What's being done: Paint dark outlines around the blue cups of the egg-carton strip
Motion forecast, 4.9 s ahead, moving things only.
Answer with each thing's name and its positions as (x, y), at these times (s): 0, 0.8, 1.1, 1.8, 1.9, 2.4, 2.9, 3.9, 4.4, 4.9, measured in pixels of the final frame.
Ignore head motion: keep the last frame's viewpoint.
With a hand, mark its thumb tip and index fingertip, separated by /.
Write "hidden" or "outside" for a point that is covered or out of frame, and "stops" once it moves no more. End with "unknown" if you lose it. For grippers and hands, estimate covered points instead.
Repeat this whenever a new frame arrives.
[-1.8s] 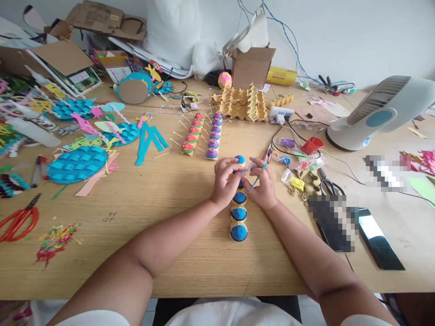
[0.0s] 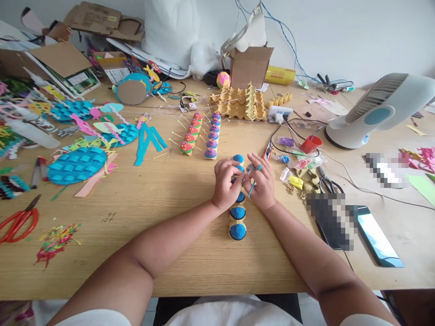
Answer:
thin blue brush tool: (254, 183) (267, 175) (262, 172) (263, 171) (263, 172) (264, 173) (268, 173) (266, 172) (263, 174) (261, 173)
left hand: (243, 173)/(242, 176) (239, 167)/(238, 168) (235, 164)/(233, 167) (238, 167)/(239, 168) (240, 168)/(240, 169) (233, 166)/(239, 165) (244, 171)/(245, 170) stops
right hand: (245, 175)/(246, 180) (258, 165)/(259, 155) (250, 167)/(253, 167) (249, 167)/(253, 163) (250, 167)/(253, 163) (251, 168)/(252, 167) (257, 167)/(254, 164) (256, 164)/(254, 162) (249, 168)/(252, 167) (249, 170)/(251, 170)

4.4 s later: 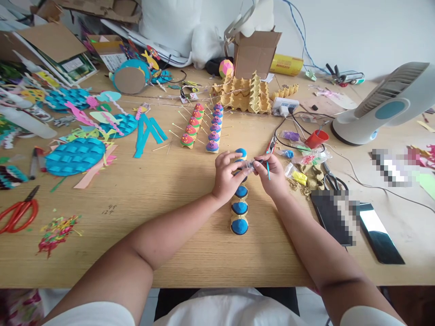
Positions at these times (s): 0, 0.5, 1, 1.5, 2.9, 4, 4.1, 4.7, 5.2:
small clear plastic bag: (249, 167) (249, 165) (250, 168) (251, 167) (258, 156) (253, 163) stops
left hand: (250, 168)/(248, 164) (249, 167)/(247, 164) (250, 168)/(249, 163) (248, 168)/(248, 166) (242, 161)/(235, 147) (249, 166)/(239, 152) stops
right hand: (253, 163)/(256, 161) (253, 165)/(255, 165) (253, 167)/(256, 163) (254, 166)/(254, 164) (261, 156)/(265, 155) (250, 164)/(252, 165) (251, 163)/(251, 165) (254, 162)/(254, 165) (251, 164)/(250, 166)

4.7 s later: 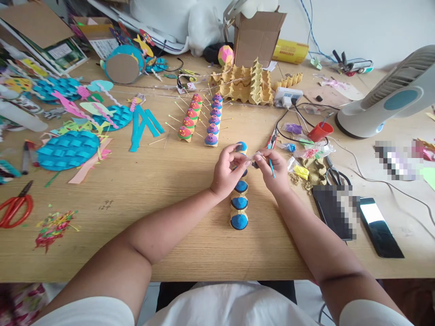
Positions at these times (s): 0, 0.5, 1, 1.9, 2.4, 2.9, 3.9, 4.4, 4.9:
thin blue brush tool: (271, 167) (270, 167) (277, 159) (265, 162) (266, 162) (267, 162) (266, 167) (270, 163) (257, 173)
small clear plastic bag: (255, 158) (256, 156) (266, 150) (260, 153) (259, 153) (260, 154) (264, 160) (267, 158) (260, 152)
small lump of black clay: hidden hidden (242, 151) (246, 159) (246, 158) (245, 151) (254, 153) (258, 150) hidden
left hand: (250, 161)/(239, 146) (248, 160)/(238, 148) (233, 151)/(243, 150) (235, 153)/(250, 158) (232, 153)/(248, 155) (232, 151)/(247, 150) (231, 156)/(252, 153) (224, 149)/(250, 150) (226, 148)/(252, 151)
right hand: (255, 155)/(255, 159) (252, 157)/(251, 160) (265, 149)/(273, 137) (250, 159)/(258, 139) (250, 159)/(258, 139) (251, 159)/(258, 140) (258, 154)/(251, 151) (257, 153)/(257, 151) (250, 160)/(244, 148)

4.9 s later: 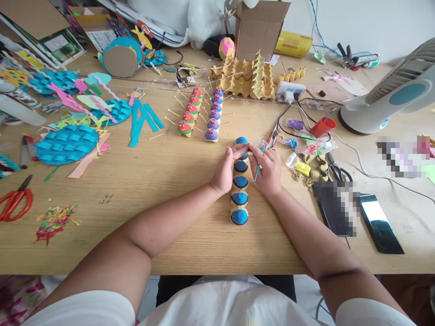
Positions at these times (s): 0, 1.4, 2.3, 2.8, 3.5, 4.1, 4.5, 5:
thin blue brush tool: (258, 168) (270, 168) (261, 170) (271, 162) (256, 174) (248, 170) (252, 168) (246, 174)
left hand: (226, 142)/(253, 146) (226, 145)/(255, 152) (221, 139)/(252, 144) (222, 141)/(252, 149) (219, 139)/(251, 146) (220, 139)/(252, 140) (239, 160)/(260, 148) (244, 155)/(255, 143)
right hand: (251, 155)/(245, 143) (253, 154)/(249, 142) (251, 157)/(244, 140) (251, 151)/(247, 144) (246, 157)/(240, 147) (243, 158)/(246, 136) (252, 155)/(260, 132) (245, 161)/(250, 133)

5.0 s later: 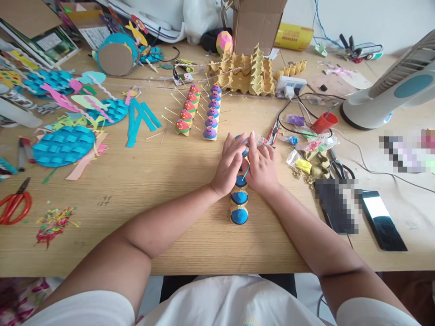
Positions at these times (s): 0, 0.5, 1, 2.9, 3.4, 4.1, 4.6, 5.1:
thin blue brush tool: (246, 172) (261, 175) (273, 166) (283, 154) (276, 144) stops
small lump of black clay: hidden hidden (253, 146) (262, 141) (261, 158) stops
left hand: (243, 154)/(254, 141) (238, 142)/(243, 146) (231, 143)/(246, 147) (224, 143)/(248, 150) unknown
right hand: (245, 159)/(249, 131) (243, 157)/(245, 135) (257, 150)/(251, 144) (264, 139)/(261, 142) (258, 143)/(256, 145) stops

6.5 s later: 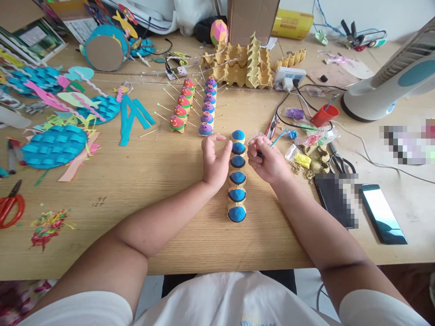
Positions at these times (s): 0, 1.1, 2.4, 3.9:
thin blue brush tool: (277, 139) (268, 148) (267, 147) (265, 143)
left hand: (231, 141)/(225, 139) (249, 153)/(245, 149) (249, 153)/(246, 150) (238, 143)/(238, 144)
right hand: (256, 138)/(252, 145) (246, 150)/(248, 158) (249, 148)/(252, 157) (253, 148)/(253, 157)

